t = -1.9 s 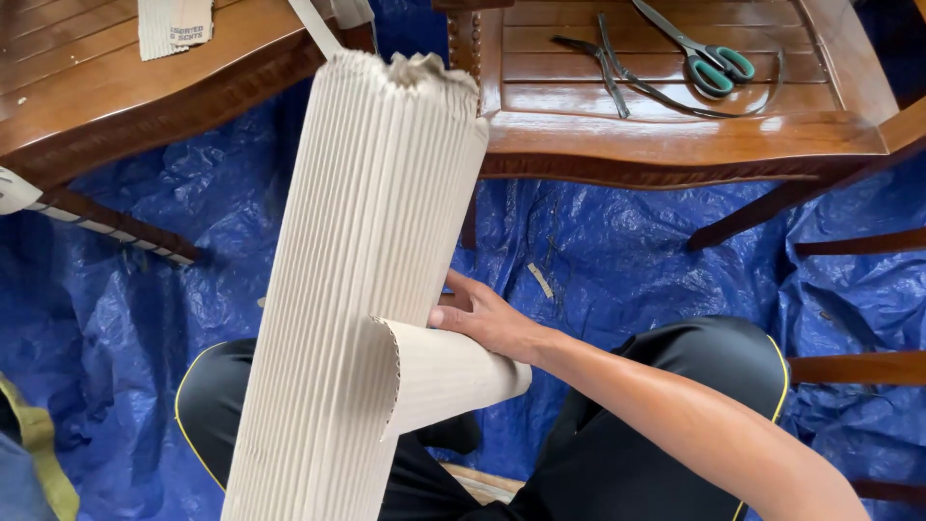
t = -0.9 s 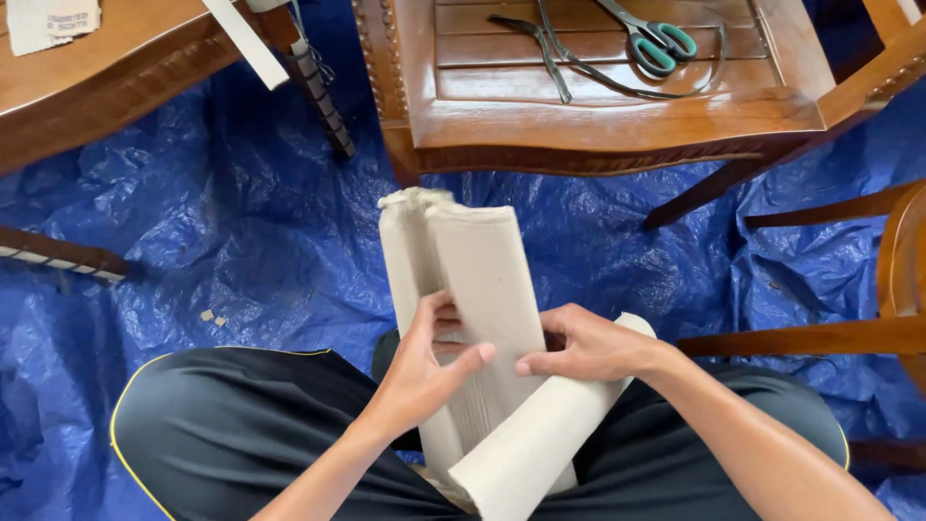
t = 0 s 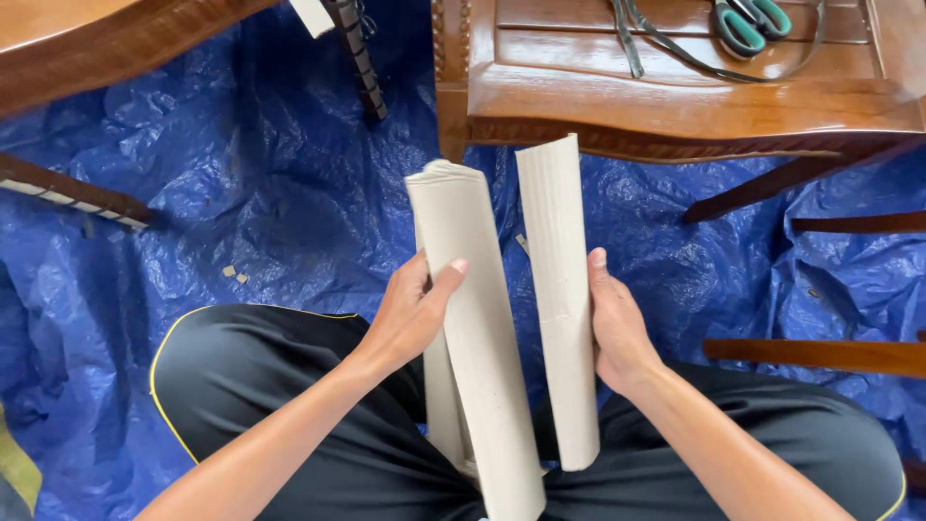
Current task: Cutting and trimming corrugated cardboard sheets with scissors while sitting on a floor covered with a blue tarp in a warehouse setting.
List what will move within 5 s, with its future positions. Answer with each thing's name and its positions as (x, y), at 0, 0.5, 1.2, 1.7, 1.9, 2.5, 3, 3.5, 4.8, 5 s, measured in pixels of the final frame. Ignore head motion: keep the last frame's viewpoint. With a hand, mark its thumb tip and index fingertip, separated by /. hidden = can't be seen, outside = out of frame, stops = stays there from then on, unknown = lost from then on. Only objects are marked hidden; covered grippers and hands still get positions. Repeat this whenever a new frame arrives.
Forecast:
large corrugated cardboard sheet: (475, 333) (445, 355) (435, 357) (437, 378) (444, 384) (461, 356) (472, 356) (460, 347) (443, 356) (445, 359)
small curled cardboard piece: (560, 304) (480, 327) (461, 340) (451, 342) (441, 341) (666, 149) (702, 75) (702, 75) (859, 25) (794, 48)
left hand: (462, 265)/(467, 263) (422, 253)/(456, 252) (409, 265)/(449, 272) (424, 271)/(438, 276) (406, 280)/(422, 277) (440, 286)/(442, 272) (440, 319)/(451, 286) (385, 196)/(460, 242) (373, 321)/(421, 277) (352, 335)/(406, 286)
right hand: (599, 253)/(551, 275) (517, 282)/(500, 312) (502, 297)/(504, 331) (492, 303)/(496, 334) (475, 322)/(484, 316) (687, 107)/(685, 90) (528, 253)/(493, 183) (456, 282)/(445, 213) (877, 73)/(884, 28) (806, 117)/(830, 43)

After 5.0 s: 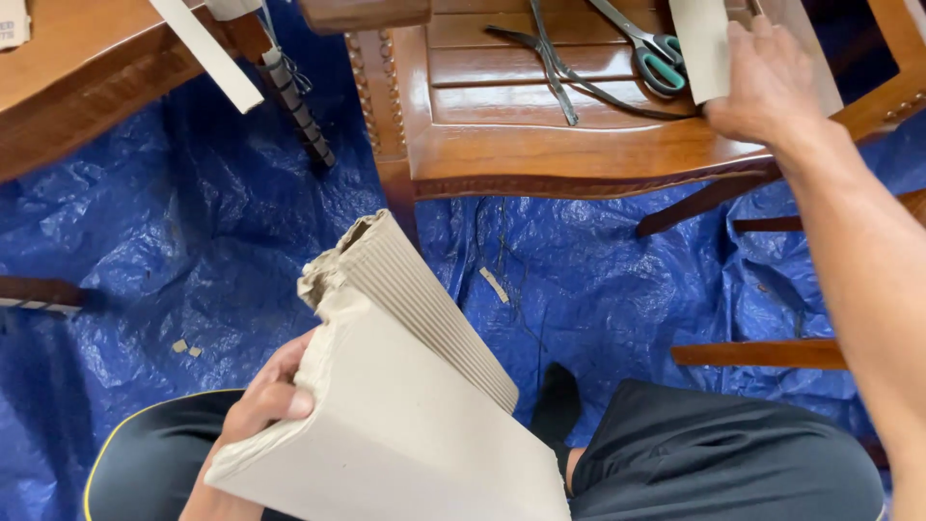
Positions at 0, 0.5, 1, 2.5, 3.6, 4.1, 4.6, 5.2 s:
large corrugated cardboard sheet: (405, 405) (381, 420) (362, 432) (541, 321) (519, 290) (529, 267) (483, 276) (482, 318)
small curled cardboard piece: (703, 43) (748, 42) stops
scissors with black and teal handles: (637, 36) (645, 30) (676, 16) (685, 196) (700, 274) hidden (840, 239) (655, 235)
right hand: (727, 103)/(738, 30) (663, 65)/(680, 49) (673, 46)/(698, 47) (546, 236)/(542, 180) (567, 234)/(582, 198) (662, 172)/(693, 147) (686, 181)/(714, 154) (617, 238)/(631, 215)

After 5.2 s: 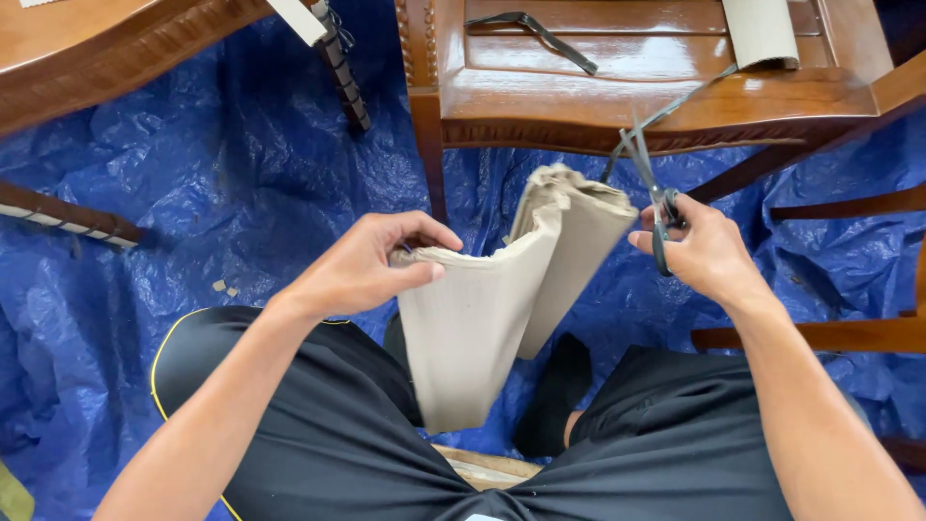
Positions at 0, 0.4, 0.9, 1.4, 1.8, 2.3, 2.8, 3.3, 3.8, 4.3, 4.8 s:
large corrugated cardboard sheet: (499, 297) (494, 290) (504, 316) (519, 290) (510, 286) (516, 258) (516, 266) (466, 266) (414, 242) (404, 259) (496, 339)
scissors with black and teal handles: (655, 200) (628, 239) (606, 263) (604, 236) (650, 242) (714, 260) (640, 240) (570, 267) (568, 269) (523, 417) (562, 376)
left hand: (437, 269)/(454, 248) (458, 297)/(486, 246) (478, 315)/(525, 276) (503, 296)/(514, 268) (507, 285)/(509, 270) (519, 233)/(512, 210) (492, 205)/(504, 204) (500, 185)/(522, 155) (394, 195)/(405, 170) (302, 164)/(297, 141) (384, 315)/(354, 276)
right hand: (635, 239)/(651, 219) (566, 275)/(569, 246) (545, 311)/(527, 266) (563, 266)/(573, 245) (576, 261)/(589, 214) (604, 262)/(622, 202) (581, 282)/(580, 254) (553, 300)/(563, 278) (537, 286)/(565, 276) (535, 391)/(525, 357) (539, 365)/(554, 334)

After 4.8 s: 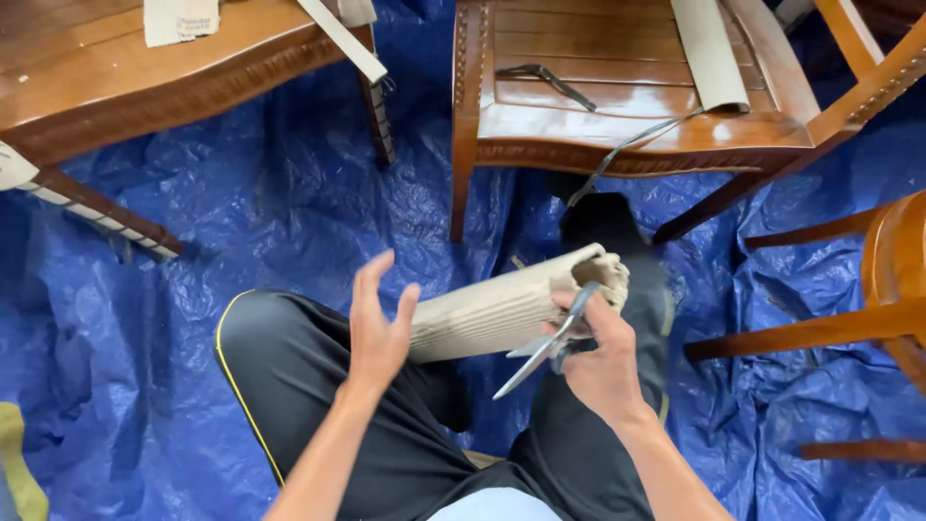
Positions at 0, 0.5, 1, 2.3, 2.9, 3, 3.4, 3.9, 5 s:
large corrugated cardboard sheet: (506, 307) (569, 273) (561, 293) (528, 291) (605, 319) (606, 313) (572, 277) stops
scissors with black and teal handles: (561, 336) (777, 349) (660, 437) (643, 351) (669, 431) (665, 419) (602, 386) (511, 432) (494, 397)
left hand: (412, 289)/(389, 258) (336, 416)/(295, 408) (438, 327)/(437, 330) (470, 353)/(478, 338) (530, 337)/(525, 320) (538, 335)/(530, 313) (494, 332)/(495, 334) (491, 319)/(486, 326) (485, 325)/(483, 331)
right hand: (543, 329)/(554, 300) (685, 325)/(716, 307) (615, 383)/(647, 365) (607, 349)/(606, 338) (628, 408)/(639, 400) (623, 397)/(632, 393) (574, 381)/(555, 389) (506, 441)/(496, 499) (484, 402)/(476, 449)

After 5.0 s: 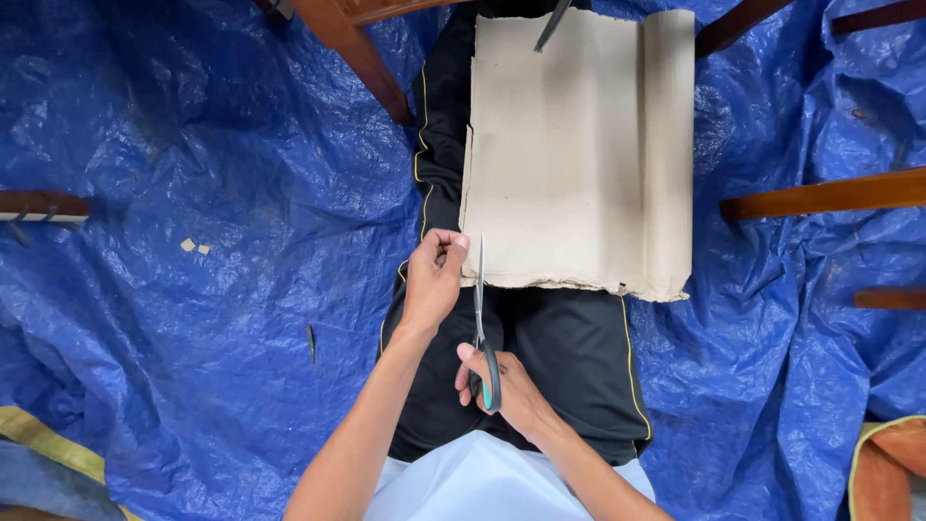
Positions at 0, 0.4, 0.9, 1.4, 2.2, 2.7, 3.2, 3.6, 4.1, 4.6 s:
scissors with black and teal handles: (480, 333) (477, 332) (475, 332) (472, 330) (475, 320) (478, 314) (477, 309) (478, 301) (481, 292) (484, 287)
right hand: (465, 345)/(464, 390) (462, 345)/(463, 390) (457, 349)/(460, 390) (457, 344)/(463, 386) (462, 337)/(461, 378) (465, 331)/(455, 370) (462, 324)/(459, 368) (463, 318)/(460, 362) (466, 310)/(463, 354) (467, 307)/(470, 350)

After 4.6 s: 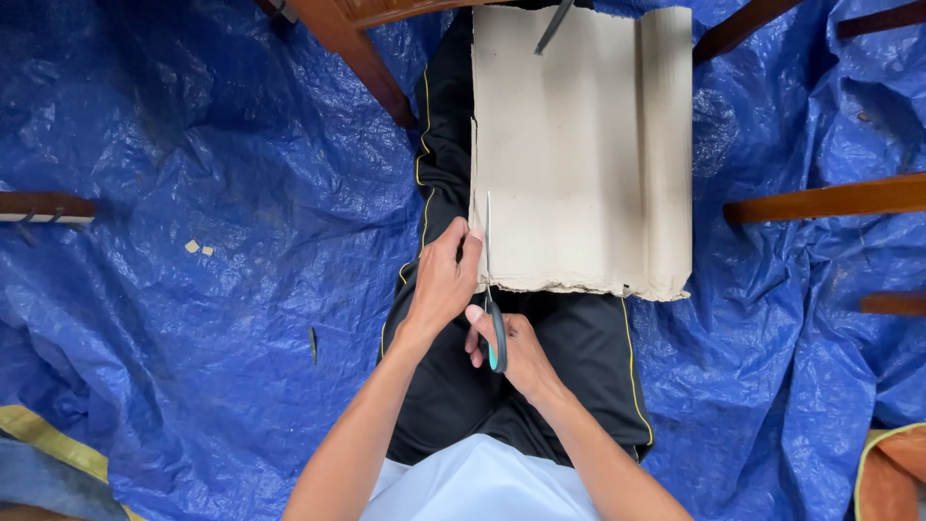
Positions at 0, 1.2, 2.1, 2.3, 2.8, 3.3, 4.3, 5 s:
large corrugated cardboard sheet: (582, 151) (574, 151) (573, 151) (570, 152) (573, 156) (575, 158) (568, 163) (570, 164)
scissors with black and teal handles: (489, 289) (490, 285) (489, 281) (488, 282) (491, 277) (493, 274) (486, 275) (558, 328)
left hand: (477, 231)/(470, 250) (474, 221)/(469, 236) (473, 232)/(473, 252) (472, 238)/(471, 256) (477, 218)/(470, 235) (476, 213)/(472, 227) (471, 204)/(463, 218) (467, 195)/(463, 209)
right hand: (471, 310)/(475, 352) (472, 304)/(478, 349) (474, 299)/(471, 324) (474, 299)/(469, 323) (475, 295)/(481, 327) (477, 294)/(475, 320) (473, 297)/(476, 317) (560, 362)/(572, 414)

